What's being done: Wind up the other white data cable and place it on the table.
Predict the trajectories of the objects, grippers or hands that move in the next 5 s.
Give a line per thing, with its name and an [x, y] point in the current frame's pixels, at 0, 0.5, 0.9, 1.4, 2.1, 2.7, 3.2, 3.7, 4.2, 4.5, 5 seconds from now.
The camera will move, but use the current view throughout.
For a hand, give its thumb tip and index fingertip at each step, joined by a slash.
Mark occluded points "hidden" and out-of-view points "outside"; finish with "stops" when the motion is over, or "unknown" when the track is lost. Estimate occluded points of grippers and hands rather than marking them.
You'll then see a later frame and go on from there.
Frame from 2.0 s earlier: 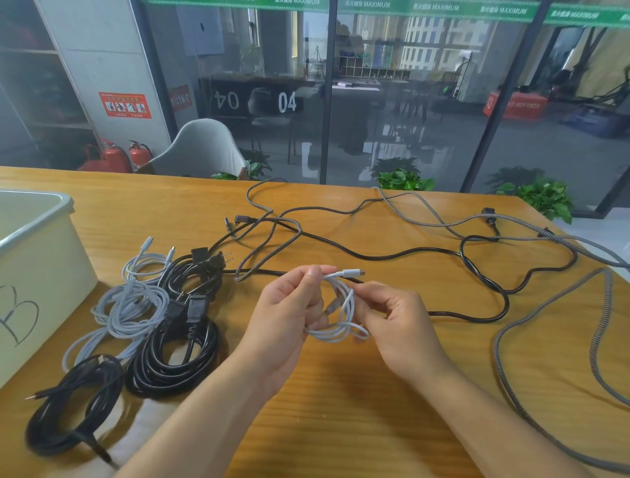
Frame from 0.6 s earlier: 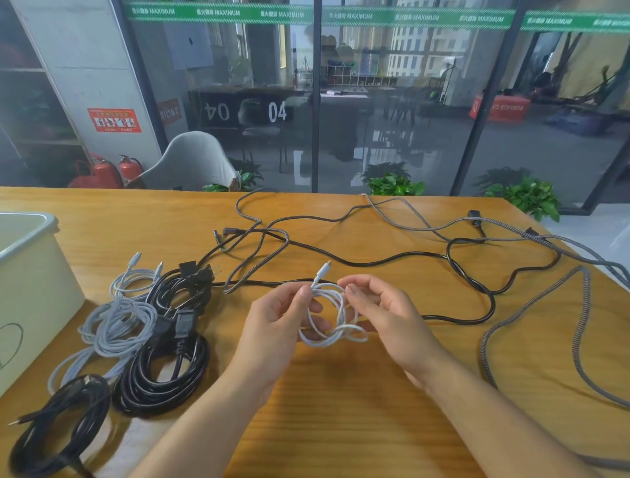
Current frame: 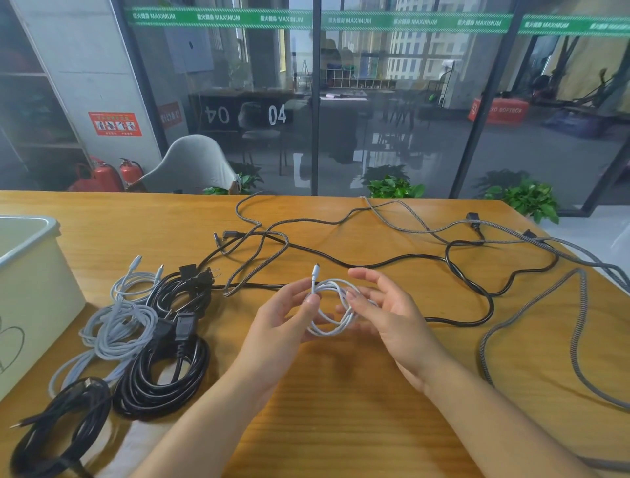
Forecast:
white data cable: [332, 306] [318, 322] [318, 323] [316, 325] [323, 320] [312, 308] [314, 308] [326, 322] [317, 321] [316, 318] [321, 316]
left hand: [315, 296]/[319, 278] [313, 314]/[306, 285] [323, 352]/[325, 299] [326, 354]/[303, 344] [301, 296]/[320, 286] [290, 281]/[306, 277] [289, 282]/[313, 290] [309, 287]/[333, 296] [302, 285]/[316, 300] [305, 285]/[315, 300] [313, 291]/[312, 306]
right hand: [348, 292]/[348, 272] [337, 319]/[338, 287] [334, 332]/[328, 300] [330, 329]/[322, 305] [338, 312]/[339, 310] [355, 285]/[351, 290] [391, 262]/[383, 264] [347, 301]/[343, 304] [344, 338]/[311, 311] [329, 300]/[330, 291] [386, 266]/[376, 264]

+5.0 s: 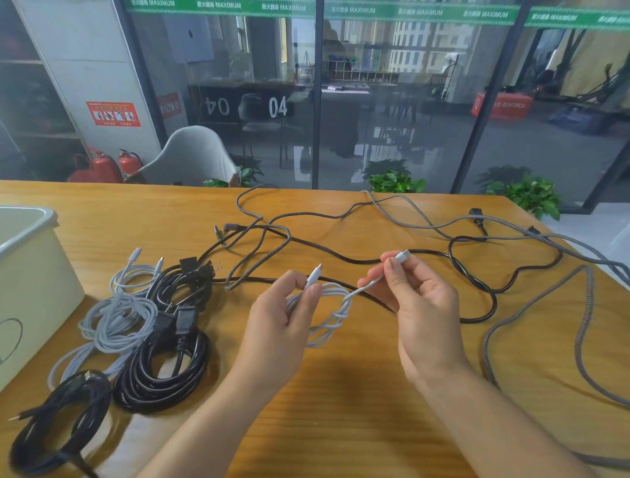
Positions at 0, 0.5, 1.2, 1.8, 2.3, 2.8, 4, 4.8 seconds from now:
white data cable: [324, 311] [324, 316] [328, 322] [327, 318] [332, 322] [328, 322] [324, 312] [325, 293]
left hand: [316, 285]/[315, 301] [313, 283]/[317, 298] [327, 293]/[343, 299] [320, 287]/[337, 293] [330, 298]/[344, 307] [323, 298]/[331, 304] [307, 287]/[318, 296] [300, 294]/[311, 263]
right hand: [391, 261]/[380, 259] [366, 275]/[362, 280] [351, 304]/[341, 300] [353, 300]/[337, 308] [355, 303]/[340, 315] [352, 300]/[349, 297] [366, 273]/[362, 266] [345, 296]/[346, 265]

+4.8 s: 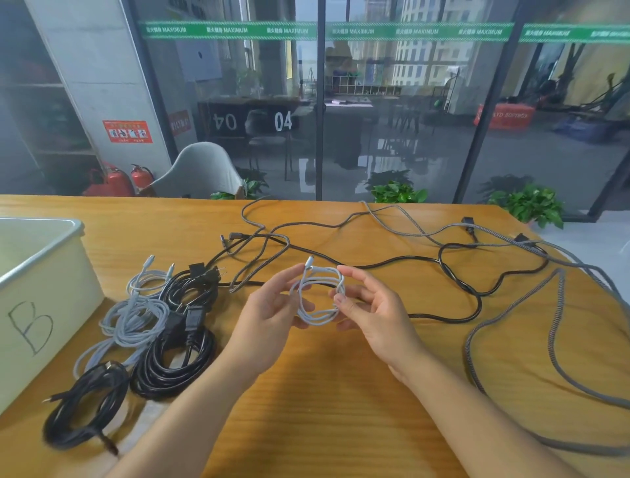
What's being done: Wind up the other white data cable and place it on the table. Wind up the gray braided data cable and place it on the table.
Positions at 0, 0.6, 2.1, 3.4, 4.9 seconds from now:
white data cable: [319, 295] [224, 311] [132, 324] stops
gray braided data cable: [463, 225] [463, 225] [303, 278] [344, 280] [313, 317]
left hand: [295, 295]/[305, 267] [215, 317]/[206, 273] [224, 309]/[207, 260] [327, 319]/[329, 289] [283, 267]/[325, 277]
right hand: [336, 297]/[337, 268] [240, 311]/[243, 281] [262, 313]/[261, 289] [350, 284]/[348, 283] [316, 323]/[310, 325]

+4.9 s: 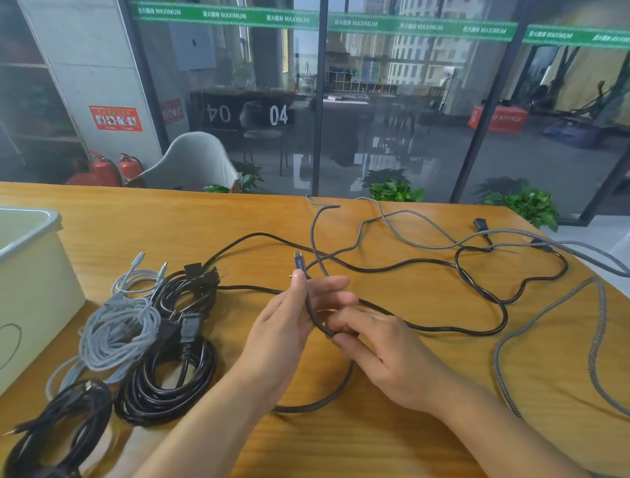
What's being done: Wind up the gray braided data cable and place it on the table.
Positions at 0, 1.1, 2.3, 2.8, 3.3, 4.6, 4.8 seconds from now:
gray braided data cable: [323, 325] [371, 301] [313, 314] [308, 318] [323, 319] [340, 300] [336, 299]
left hand: [297, 272]/[343, 284] [349, 297]/[384, 338] [302, 275]/[344, 294] [305, 274]/[339, 300] [313, 267]/[305, 309] [350, 300]/[338, 346] [342, 290]/[339, 338]
right hand: [333, 336]/[328, 339] [379, 289]/[407, 307] [327, 316]/[340, 342] [318, 326]/[333, 349] [326, 364]/[355, 389] [375, 280]/[356, 294] [358, 296]/[355, 297]

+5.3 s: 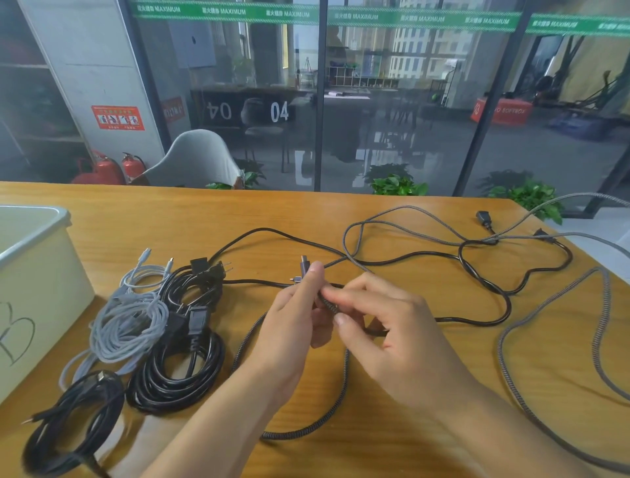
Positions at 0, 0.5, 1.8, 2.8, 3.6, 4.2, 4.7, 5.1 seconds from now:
gray braided data cable: [323, 301] [303, 318] [362, 312] [335, 306] [312, 319] [341, 316] [367, 334] [382, 347]
left hand: [323, 264]/[346, 319] [299, 255]/[303, 289] [360, 315]/[338, 346] [339, 272]/[335, 320] [312, 266]/[318, 292] [321, 277]/[309, 307] [361, 323]/[346, 350] [375, 333]/[355, 363]
right hand: [341, 315]/[320, 290] [322, 352]/[321, 379] [413, 251]/[420, 280] [358, 313]/[342, 329] [325, 356]/[321, 389] [437, 313]/[460, 336] [422, 252]/[431, 271] [427, 251]/[436, 272]

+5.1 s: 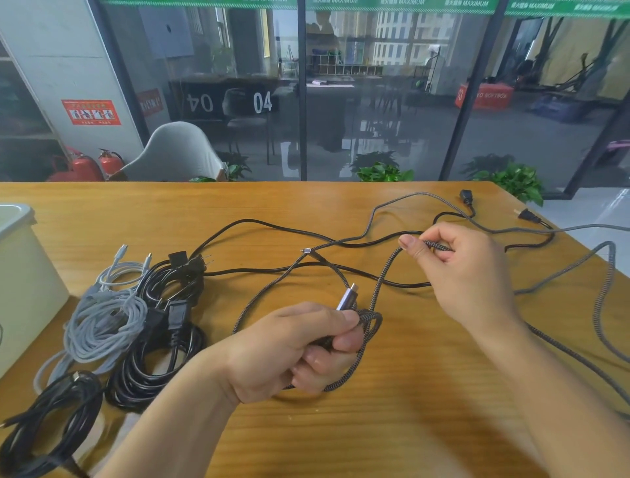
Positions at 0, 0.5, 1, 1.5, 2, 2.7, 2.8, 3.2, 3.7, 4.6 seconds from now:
gray braided data cable: [362, 330] [351, 307] [332, 286] [307, 293] [284, 294] [338, 309] [344, 316] [361, 311] [336, 289] [297, 284]
left hand: [354, 316]/[334, 347] [361, 313]/[351, 344] [332, 283]/[334, 309] [323, 275]/[323, 303] [284, 254]/[295, 275] [320, 268]/[311, 300] [331, 280]/[321, 310] [369, 319]/[349, 349] [344, 293]/[338, 320] [297, 255]/[312, 292]
right hand: [405, 233]/[415, 254] [381, 242]/[385, 263] [359, 259]/[352, 282] [320, 309]/[323, 324] [305, 326]/[301, 359] [391, 318]/[416, 340] [405, 301]/[420, 320] [388, 259]/[403, 274] [365, 270]/[367, 292] [311, 312]/[319, 349]

